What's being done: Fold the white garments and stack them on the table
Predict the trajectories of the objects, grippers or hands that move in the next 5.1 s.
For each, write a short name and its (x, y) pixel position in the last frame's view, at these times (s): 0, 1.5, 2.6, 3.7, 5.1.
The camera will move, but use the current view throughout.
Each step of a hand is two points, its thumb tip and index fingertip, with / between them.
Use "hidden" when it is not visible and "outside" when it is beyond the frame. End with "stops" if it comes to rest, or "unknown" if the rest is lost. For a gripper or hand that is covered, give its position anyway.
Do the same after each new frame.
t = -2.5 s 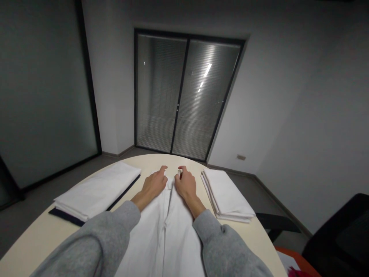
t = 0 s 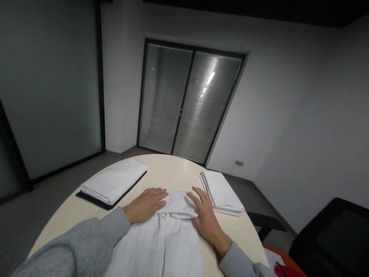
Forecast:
white shirt: (164, 240) (160, 238) (166, 236) (165, 261) (165, 261)
left hand: (164, 200)/(169, 195) (149, 202)/(149, 199) (154, 268)/(165, 227) (169, 238)/(179, 210) (160, 210)/(164, 198)
right hand: (197, 218)/(187, 197) (189, 217)/(184, 208) (184, 217)/(178, 206) outside/(182, 270) (172, 209)/(171, 196)

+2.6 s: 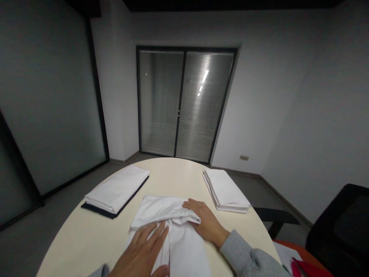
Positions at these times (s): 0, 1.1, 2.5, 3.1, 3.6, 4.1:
white shirt: (172, 239) (172, 263) stops
left hand: (161, 272)/(170, 230) (174, 240)/(182, 211) (164, 213)/(167, 200) (144, 250)/(157, 238) (154, 248)/(160, 243) (156, 232)/(160, 229)
right hand: (189, 217)/(182, 207) outside/(189, 271) (176, 211)/(174, 198) (187, 220)/(182, 211) (186, 221)/(182, 213) (180, 233)/(173, 222)

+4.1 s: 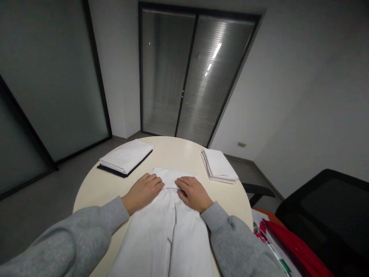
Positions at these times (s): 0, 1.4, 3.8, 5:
white shirt: (165, 227) (165, 227) (171, 202) (170, 189)
left hand: (160, 188)/(164, 188) (177, 229)/(185, 206) unknown
right hand: (179, 191)/(174, 184) (183, 194)/(177, 181) (203, 260)/(192, 242) (198, 201)/(201, 184)

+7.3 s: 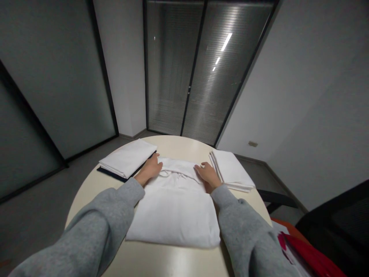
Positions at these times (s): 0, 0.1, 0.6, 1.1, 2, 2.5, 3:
left hand: (162, 162)/(159, 155) (162, 161)/(161, 152) (156, 175)/(163, 169) (171, 182)/(177, 177) (169, 184)/(171, 172) (174, 179)/(178, 170) (180, 186)/(186, 177)
right hand: (195, 166)/(199, 165) (195, 166)/(199, 164) (198, 175)/(194, 170) (192, 172)/(192, 166) (182, 184)/(177, 173) (183, 181)/(177, 173) (182, 174)/(180, 159)

